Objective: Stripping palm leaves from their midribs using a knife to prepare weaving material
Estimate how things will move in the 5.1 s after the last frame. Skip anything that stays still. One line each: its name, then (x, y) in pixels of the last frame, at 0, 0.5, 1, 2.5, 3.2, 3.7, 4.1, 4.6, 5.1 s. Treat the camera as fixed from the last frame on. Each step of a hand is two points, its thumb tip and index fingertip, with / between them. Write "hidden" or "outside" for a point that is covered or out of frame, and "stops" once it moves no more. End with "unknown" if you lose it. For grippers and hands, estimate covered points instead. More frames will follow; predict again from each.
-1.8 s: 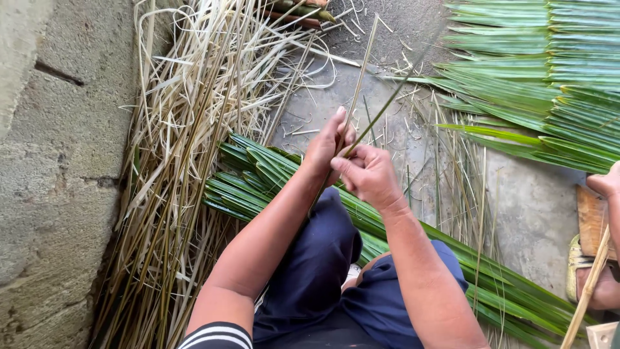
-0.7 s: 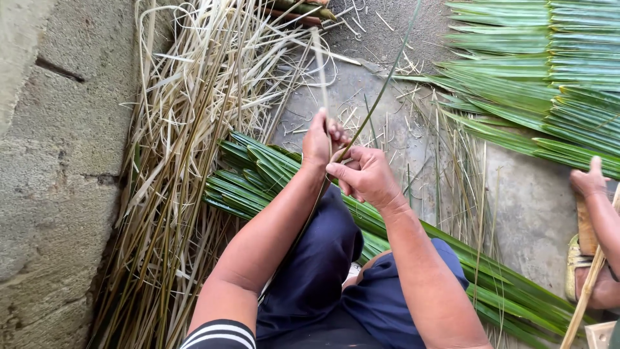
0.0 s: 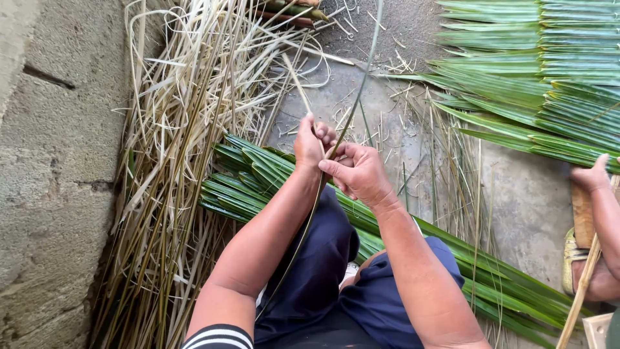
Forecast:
thin green palm midrib strip: (332, 153) (344, 148) (331, 163) (336, 158) (339, 159) (336, 161) (342, 153) (337, 161) (331, 167)
pale palm pith strip: (310, 114) (345, 112) (297, 121) (310, 108) (318, 105) (315, 105) (330, 111) (328, 105) (298, 102)
left hand: (306, 112)/(315, 134) (333, 113)/(336, 138) (292, 115)/(305, 131) (306, 103)/(317, 122) (314, 103)/(325, 127) (312, 103)/(323, 124) (324, 110)/(332, 138) (318, 101)/(330, 130) (290, 100)/(310, 127)
right hand: (326, 163)/(328, 161) (336, 158)/(338, 157) (325, 173)/(328, 172) (330, 167)/(334, 162) (331, 168)/(335, 164) (329, 171)/(332, 166) (335, 160)/(338, 158) (328, 174)/(331, 168) (323, 181)/(325, 174)

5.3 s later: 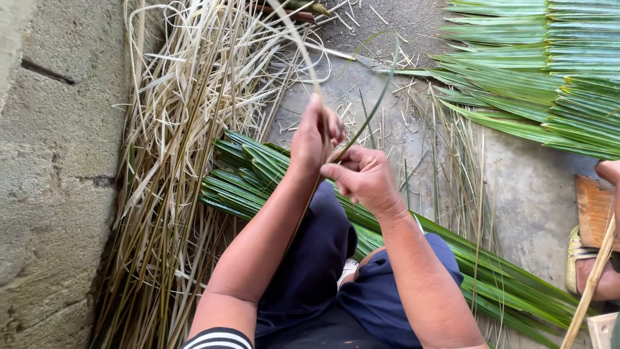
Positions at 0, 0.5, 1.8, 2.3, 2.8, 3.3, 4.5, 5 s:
thin green palm midrib strip: (335, 159) (336, 160) (339, 147) (338, 142) (327, 155) (341, 139) (341, 142) (330, 160)
pale palm pith strip: (319, 97) (322, 94) (337, 107) (348, 105) (310, 92) (344, 104) (343, 107) (318, 104)
left hand: (305, 92)/(326, 130) (312, 92)/(332, 127) (332, 104)/(334, 139) (343, 106)/(337, 137) (304, 87)/(316, 115) (333, 105)/(339, 127) (335, 110)/(341, 132) (316, 102)/(323, 116)
right hand: (325, 170)/(328, 164) (327, 170)/(330, 163) (327, 159)/(330, 154) (325, 151)/(328, 146) (319, 164)/(321, 159) (332, 147)/(336, 143) (333, 152)/(337, 148) (322, 173)/(325, 166)

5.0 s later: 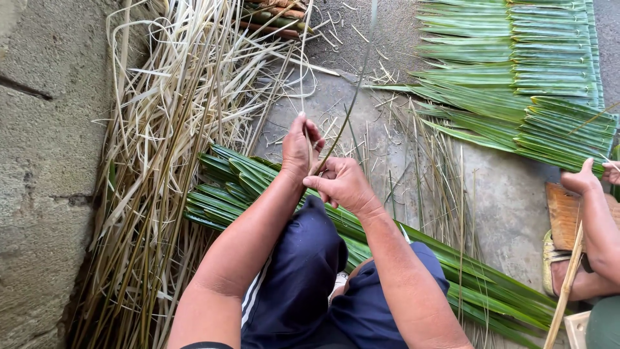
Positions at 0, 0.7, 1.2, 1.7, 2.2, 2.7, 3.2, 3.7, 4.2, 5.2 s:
thin green palm midrib strip: (317, 169) (319, 166) (332, 147) (321, 162) (327, 150) (325, 154) (324, 159) (333, 158) (317, 163) (329, 157)
pale palm pith strip: (303, 114) (303, 111) (329, 120) (304, 119) (326, 128) (319, 131) (302, 129) (303, 128) (292, 123) (313, 127)
left hand: (302, 112)/(309, 126) (304, 112)/(310, 126) (324, 125)/(331, 137) (306, 122)/(308, 129) (321, 137)/(329, 145) (316, 135)/(321, 142) (301, 134)/(307, 139) (302, 129)/(309, 134) (294, 124)/(302, 129) (316, 127)/(324, 144)
right hand: (308, 182)/(312, 175) (309, 176)/(314, 170) (327, 152)/(330, 151) (314, 172)/(318, 169) (322, 157)/(324, 157) (320, 161)/(322, 161) (319, 165)/(317, 162) (320, 166)/(319, 160) (312, 174)/(313, 170) (320, 164)/(322, 162)

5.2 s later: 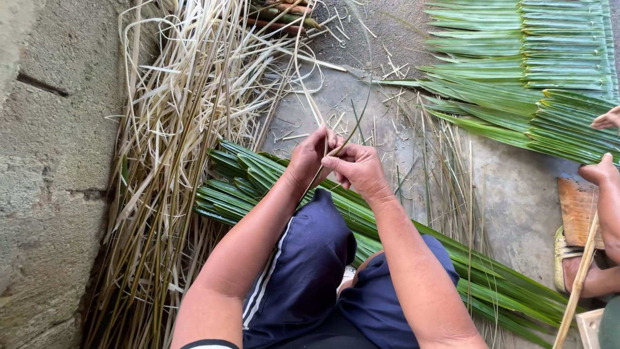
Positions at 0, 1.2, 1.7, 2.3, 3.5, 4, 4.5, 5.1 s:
thin green palm midrib strip: (335, 152) (317, 167) (316, 161) (378, 145) (345, 173) (438, 237) (447, 220) (402, 138)
pale palm pith strip: (320, 122) (295, 128) (312, 134) (266, 154) hidden hidden hidden hidden
small curved knife: (416, 228) (416, 228) (416, 228) (416, 228) (416, 228) (416, 228) (416, 228) (405, 216)
left hand: (322, 122)/(330, 140) (298, 130)/(300, 139) (304, 142)/(309, 150) (267, 159)/(272, 160) (123, 300)/(97, 301) (338, 160)/(351, 147) (380, 191)/(389, 188) (362, 155)/(368, 151)
right hand: (326, 160)/(329, 158) (305, 187)/(308, 180) (307, 174)/(309, 168) (365, 148)/(366, 148) (351, 182)/(344, 169) (454, 248)/(443, 235) (508, 249)/(511, 241) (412, 246)/(420, 238)

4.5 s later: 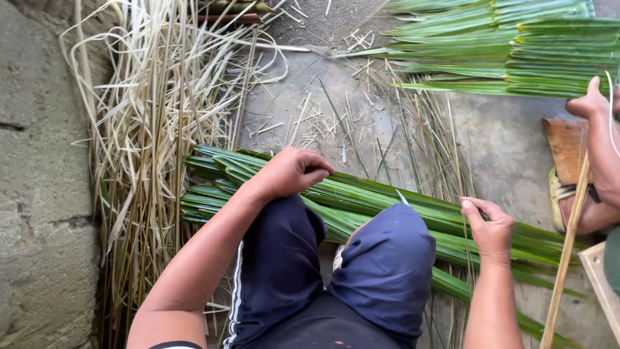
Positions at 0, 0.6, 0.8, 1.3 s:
thin green palm midrib strip: (397, 190) (329, 119) (338, 141) (349, 140)
small curved knife: (403, 199) (378, 194) (386, 203) (395, 207)
left hand: (319, 176)/(328, 171) (293, 144)/(299, 139) (320, 157)/(326, 150) (332, 154)/(335, 148)
right hand: (467, 205)/(468, 197) (391, 222)/(397, 212) (384, 221)/(393, 208) (392, 213)/(390, 218)

